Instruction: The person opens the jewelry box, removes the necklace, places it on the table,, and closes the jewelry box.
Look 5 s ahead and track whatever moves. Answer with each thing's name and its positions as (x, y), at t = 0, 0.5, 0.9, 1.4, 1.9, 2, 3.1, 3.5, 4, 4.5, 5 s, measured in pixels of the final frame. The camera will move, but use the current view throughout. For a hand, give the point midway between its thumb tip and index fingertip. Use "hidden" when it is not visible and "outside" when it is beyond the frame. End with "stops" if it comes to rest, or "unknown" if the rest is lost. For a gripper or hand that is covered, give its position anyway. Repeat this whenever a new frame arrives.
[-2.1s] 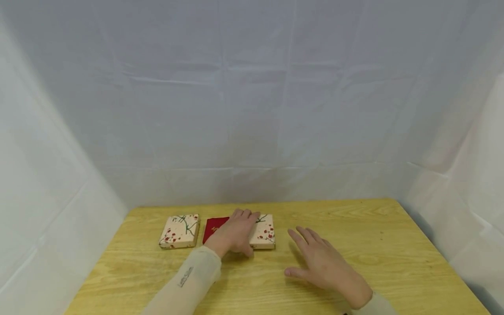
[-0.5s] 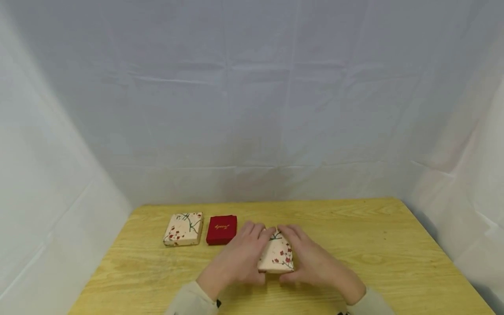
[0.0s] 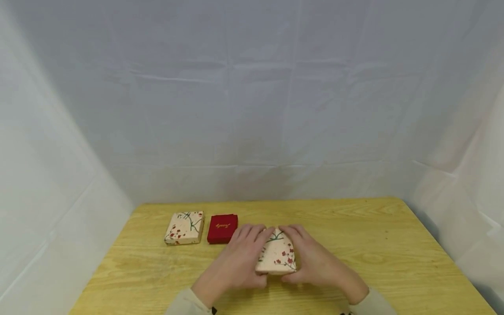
cream jewelry box base: hidden hidden hidden hidden hidden hidden hidden hidden (268, 280) (259, 271) (259, 261)
left hand: (265, 248) (258, 246) (257, 247) (258, 249) (258, 251) stops

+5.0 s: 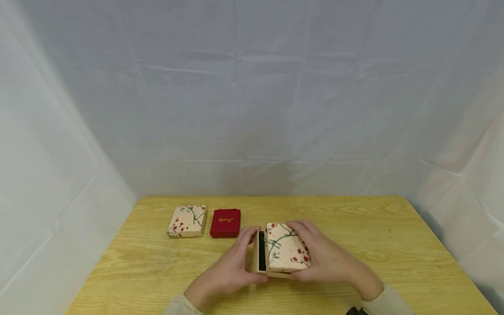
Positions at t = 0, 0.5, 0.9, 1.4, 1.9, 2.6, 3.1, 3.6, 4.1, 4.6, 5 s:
cream floral box lid: (287, 247) (297, 250) (308, 249) (327, 248) (343, 255) (358, 264) (360, 267) (359, 262) stops
cream jewelry box base: (262, 256) (268, 256) (270, 256) (270, 258) (269, 264) (269, 268) stops
black jewelry insert pad: (261, 251) (266, 255) (270, 255) (269, 257) (269, 263) (268, 265) stops
silver pendant necklace: hidden (270, 249) (271, 250) (270, 252) (269, 259) (269, 261) stops
left hand: (258, 247) (254, 250) (252, 250) (253, 253) (252, 257) (252, 257) (251, 263) (251, 267) (253, 263) stops
right hand: (280, 244) (289, 246) (300, 247) (317, 246) (331, 253) (348, 258) (350, 263) (347, 261) (320, 253) (286, 251) (273, 253)

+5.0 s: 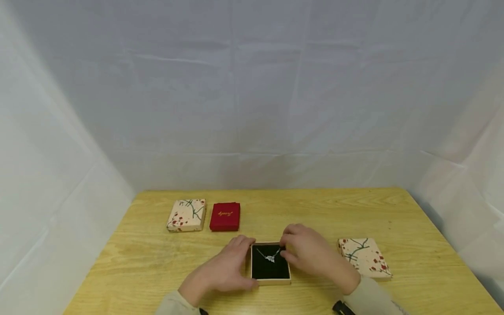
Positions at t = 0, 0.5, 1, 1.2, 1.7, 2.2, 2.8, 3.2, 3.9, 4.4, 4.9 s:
black jewelry insert pad: (270, 262) (270, 262) (270, 262) (270, 262) (270, 261) (270, 261) (270, 262) (270, 261) (270, 250) (271, 245) (271, 245)
silver pendant necklace: (270, 258) (270, 258) (270, 258) (270, 258) (270, 259) (269, 262) (268, 263) (268, 262) (269, 251) (271, 246) (271, 245)
left hand: (251, 256) (252, 257) (251, 257) (251, 257) (251, 258) (251, 258) (251, 258) (251, 258) (251, 258) (253, 241) (253, 239)
right hand: (273, 247) (277, 251) (277, 249) (277, 248) (276, 246) (275, 247) (272, 245) (271, 244) (273, 233) (276, 228) (275, 226)

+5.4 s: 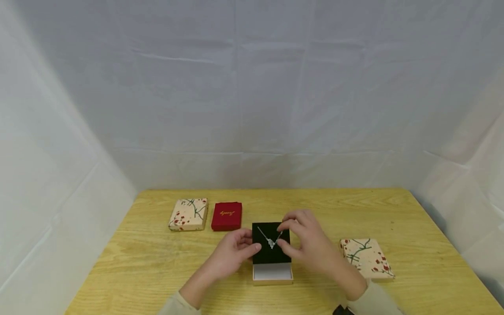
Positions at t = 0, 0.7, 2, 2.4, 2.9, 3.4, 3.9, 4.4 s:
black jewelry insert pad: (271, 243) (267, 245) (274, 252) stops
silver pendant necklace: (271, 242) (268, 245) (264, 221) (265, 216) (268, 217) (274, 219) (286, 218) (287, 218)
right hand: (271, 234) (263, 244) (259, 218) (259, 213) (262, 214) (269, 212) (279, 210) (283, 209)

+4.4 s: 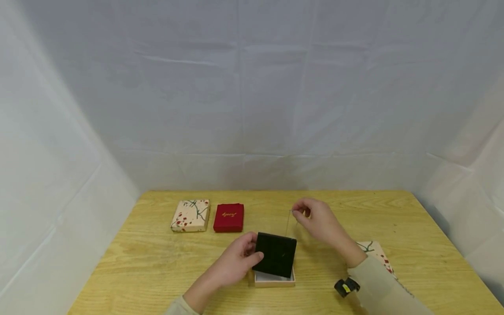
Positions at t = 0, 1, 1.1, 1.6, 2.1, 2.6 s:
silver pendant necklace: (289, 220) (294, 216) (295, 215) (301, 212) (313, 207) (311, 190)
right hand: (285, 211) (290, 204) (291, 203) (298, 193) (306, 188) (305, 178)

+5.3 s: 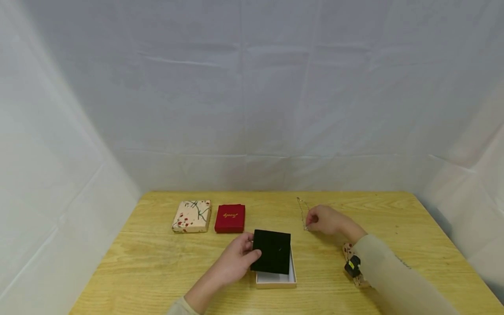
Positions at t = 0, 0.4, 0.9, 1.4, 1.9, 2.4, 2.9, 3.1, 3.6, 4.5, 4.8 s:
cream jewelry box base: (276, 279) (276, 279) (276, 279) (276, 279) (276, 279) (276, 279) (276, 279) (276, 279) (276, 279) (267, 268) (265, 267)
black jewelry insert pad: (271, 252) (271, 251) (270, 251) (270, 250) (272, 247) (276, 248) (278, 249) (281, 249) (289, 254) (288, 262) (284, 263)
left hand: (253, 241) (253, 241) (253, 241) (253, 240) (255, 239) (257, 239) (257, 239) (254, 236) (255, 252) (258, 259) (258, 259)
right hand: (299, 225) (299, 227) (299, 222) (294, 221) (281, 235) (274, 247) (275, 247) (278, 247) (285, 252) (282, 259) (278, 260)

